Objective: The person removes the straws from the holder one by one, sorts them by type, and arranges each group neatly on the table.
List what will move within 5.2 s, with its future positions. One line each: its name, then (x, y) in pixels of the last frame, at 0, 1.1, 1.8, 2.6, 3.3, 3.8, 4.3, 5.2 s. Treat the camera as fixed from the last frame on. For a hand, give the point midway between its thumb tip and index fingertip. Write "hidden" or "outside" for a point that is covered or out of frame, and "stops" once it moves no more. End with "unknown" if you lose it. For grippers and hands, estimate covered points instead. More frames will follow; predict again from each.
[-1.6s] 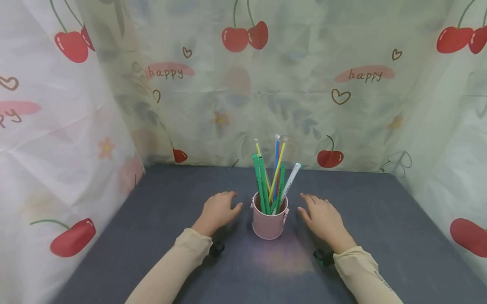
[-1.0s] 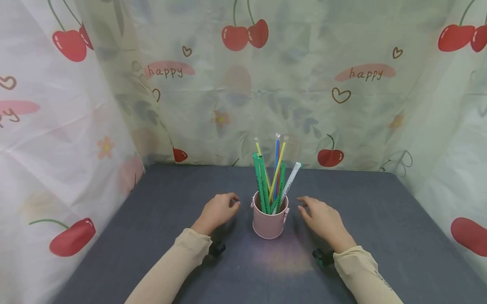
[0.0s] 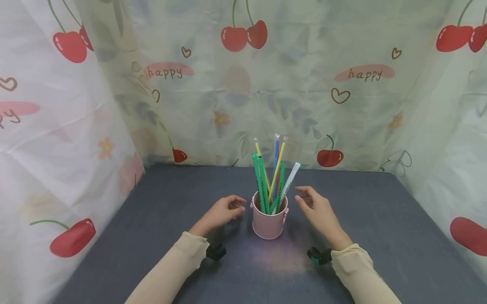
left hand: (245, 204) (253, 211) (255, 214) (256, 215) stops
right hand: (293, 191) (293, 186) (291, 183) (288, 182) stops

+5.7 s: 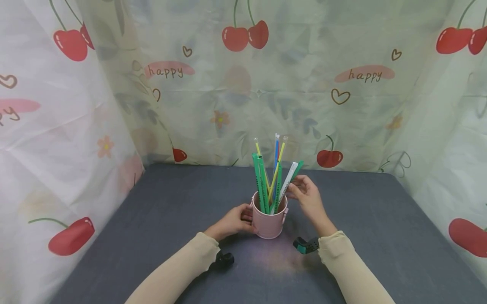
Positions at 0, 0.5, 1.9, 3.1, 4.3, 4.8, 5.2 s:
green wrapped straw: (290, 182) (297, 177) (331, 161) (303, 202) (296, 221) stops
right hand: (288, 181) (295, 174) (339, 149) (306, 176) (294, 197) (292, 200) (292, 201)

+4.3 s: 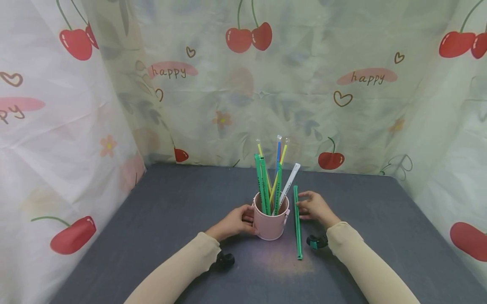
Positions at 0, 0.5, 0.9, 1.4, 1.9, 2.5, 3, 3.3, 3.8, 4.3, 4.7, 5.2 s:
right hand: (296, 199) (294, 202) (293, 203) (293, 203) (293, 203) (294, 204) (295, 204) (294, 204) (295, 201) (298, 187) (301, 179) (299, 174)

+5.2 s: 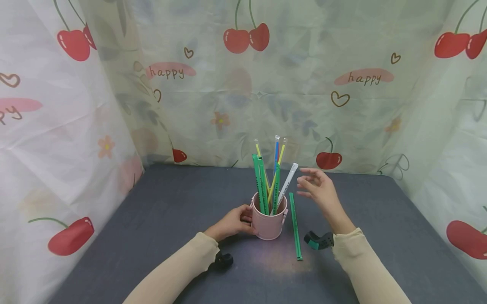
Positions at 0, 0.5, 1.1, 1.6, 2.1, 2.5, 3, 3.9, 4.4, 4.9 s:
green wrapped straw: (276, 190) (276, 190) (276, 190) (272, 187) (268, 188) (266, 188) (264, 189) (271, 186) (280, 182) (288, 175)
right hand: (297, 173) (285, 178) (277, 182) (272, 184) (269, 186) (268, 188) (265, 191) (270, 190) (278, 181) (286, 171)

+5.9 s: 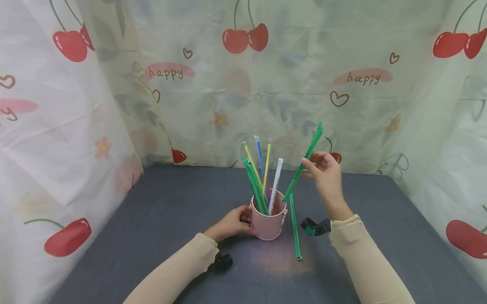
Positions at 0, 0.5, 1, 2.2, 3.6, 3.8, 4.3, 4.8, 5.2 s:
green wrapped straw: (303, 163) (313, 163) (313, 176) (311, 209) (304, 226) stops
right hand: (303, 158) (312, 156) (310, 165) (306, 194) (300, 210) stops

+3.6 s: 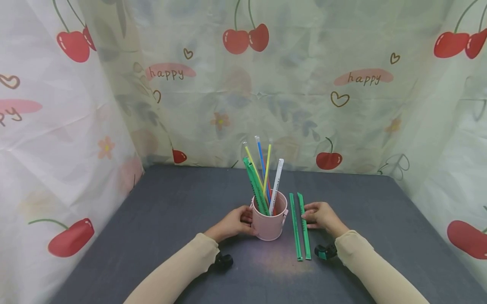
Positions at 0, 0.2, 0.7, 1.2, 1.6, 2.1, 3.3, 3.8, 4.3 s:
right hand: (301, 210) (301, 211) (300, 212) (300, 212) (301, 212) (301, 212) (302, 212) (301, 199) (288, 180)

